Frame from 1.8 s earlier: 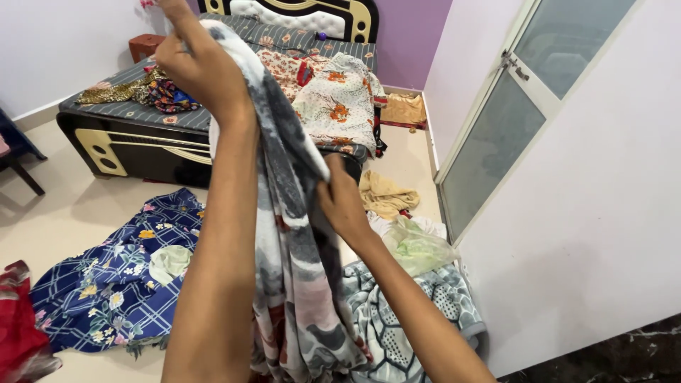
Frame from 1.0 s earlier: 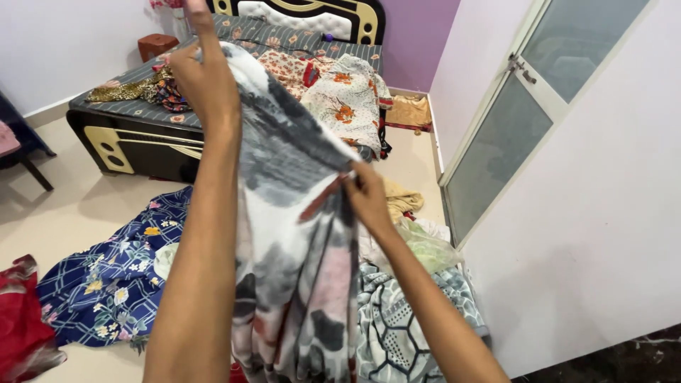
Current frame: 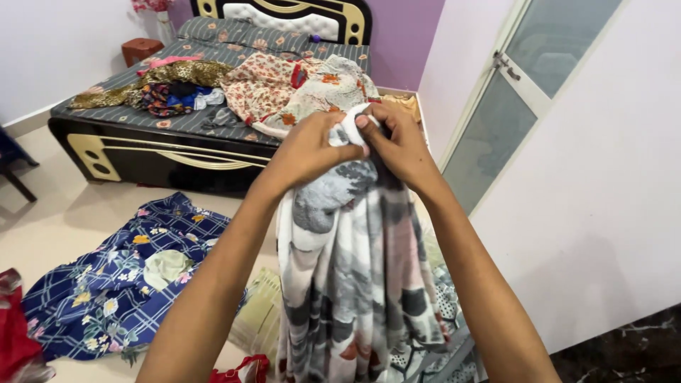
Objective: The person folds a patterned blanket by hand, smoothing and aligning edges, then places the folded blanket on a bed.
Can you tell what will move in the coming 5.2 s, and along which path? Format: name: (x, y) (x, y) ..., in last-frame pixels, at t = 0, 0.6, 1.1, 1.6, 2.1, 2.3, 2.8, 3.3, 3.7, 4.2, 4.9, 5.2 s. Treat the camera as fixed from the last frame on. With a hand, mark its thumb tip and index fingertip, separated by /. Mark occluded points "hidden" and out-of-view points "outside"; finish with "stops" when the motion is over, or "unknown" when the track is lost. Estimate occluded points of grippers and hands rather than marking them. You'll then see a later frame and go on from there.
grey, white and red patterned fleece blanket: (351, 250) (299, 218) (275, 225) (321, 248) (308, 217) (287, 199) (256, 189) (278, 197) (314, 238) (317, 255) (316, 225) (285, 196)
left hand: (363, 154)/(358, 135) (284, 61)/(287, 47) (213, 96)/(181, 39) (317, 165)/(316, 151) (271, 90)/(269, 85) (223, 70)/(224, 66) (145, 69)/(143, 66) (152, 90)/(151, 83) (267, 101)/(227, 112) (360, 144)/(348, 123) (301, 130)/(316, 99) (214, 64)/(205, 13)
right hand: (356, 117)/(359, 126) (332, 215)/(336, 192) (363, 151)/(356, 150) (311, 149)/(313, 144) (347, 195)/(349, 157) (354, 197)/(349, 173) (388, 200)/(386, 186) (427, 143)/(423, 149) (377, 130)/(368, 137) (352, 138)/(344, 146) (361, 195)/(368, 166) (368, 226)/(366, 187)

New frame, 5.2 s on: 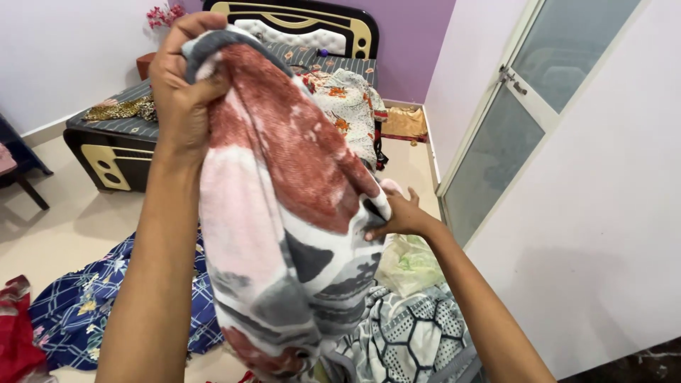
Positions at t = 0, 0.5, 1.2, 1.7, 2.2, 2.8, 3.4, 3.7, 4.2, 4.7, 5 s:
grey, white and red patterned fleece blanket: (289, 207) (317, 206) (314, 217) (324, 253) (328, 239) (325, 223) (339, 205) (340, 184) (314, 177) (330, 244) (328, 220)
left hand: (226, 80)/(220, 34) (214, 113)/(216, 76) (214, 106)/(210, 79) (246, 203)/(263, 152) (242, 165)/(249, 159) (246, 84)/(257, 90) (349, 165)/(331, 70) (321, 103)/(299, 61) (240, 24)/(232, 13) (256, 176)/(241, 175) (291, 199)/(282, 200)
right hand: (370, 240)/(370, 201) (453, 133)/(459, 128) (448, 199)/(461, 166) (456, 164)/(455, 159) (461, 181)/(457, 170) (409, 122)/(403, 124) (367, 93)/(351, 96) (446, 78)/(422, 103) (389, 182)/(370, 200) (398, 185)/(372, 198) (395, 163)/(369, 180)

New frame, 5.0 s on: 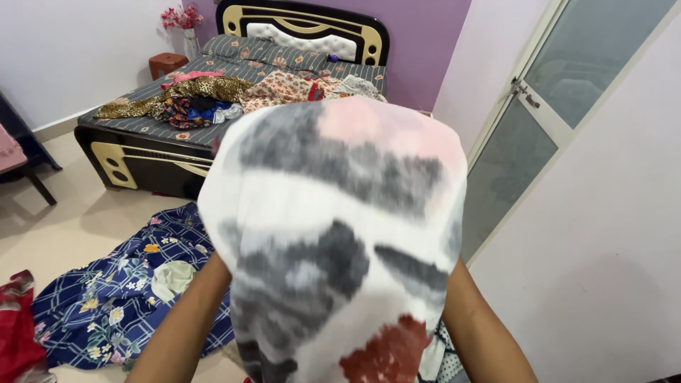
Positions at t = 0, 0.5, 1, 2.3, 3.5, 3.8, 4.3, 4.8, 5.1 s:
grey, white and red patterned fleece blanket: (335, 234) (356, 247) (356, 269) (303, 168) (376, 195) (394, 197) (409, 229) (413, 264) (440, 266)
left hand: (298, 210)/(289, 211) (315, 251)/(315, 254) (304, 245)/(311, 249) (289, 167)/(301, 172) (378, 266)/(374, 278) (372, 237)/(356, 237) (463, 190)/(458, 143) (448, 213)/(439, 173) (449, 203)/(437, 165)
right hand: (406, 179)/(378, 195) (417, 176)/(384, 190) (412, 174)/(376, 187) (378, 200)/(336, 214) (420, 223)/(388, 215) (423, 219)/(392, 210) (419, 237)/(391, 225) (445, 256)/(424, 239) (471, 266)/(454, 249)

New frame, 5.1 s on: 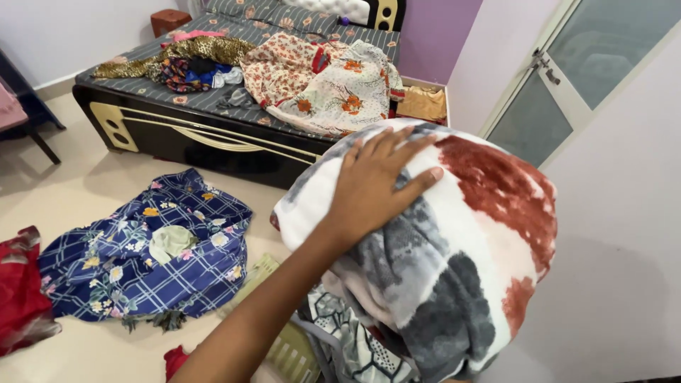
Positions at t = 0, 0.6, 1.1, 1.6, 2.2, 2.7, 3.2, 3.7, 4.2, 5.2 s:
grey, white and red patterned fleece blanket: (426, 245) (398, 231) (327, 175) (290, 134) (304, 96) (307, 76) (295, 73) (279, 79) (288, 114) (285, 101)
left hand: (436, 177)/(428, 135) (369, 158)/(351, 139) (281, 100)/(271, 103) (256, 67)/(244, 65) (276, 31)/(264, 28) (286, 23)/(274, 22) (281, 25)/(273, 25) (279, 39)/(274, 33) (298, 91)/(292, 85) (295, 109)/(289, 91)
right hand: (460, 246)/(445, 227) (454, 236)/(454, 228) (383, 202)/(396, 209) (333, 153)/(345, 157) (348, 120)/(348, 118) (344, 100)/(341, 100) (322, 89)/(318, 92) (296, 103)/(292, 110) (310, 125)/(308, 135) (291, 100)/(300, 89)

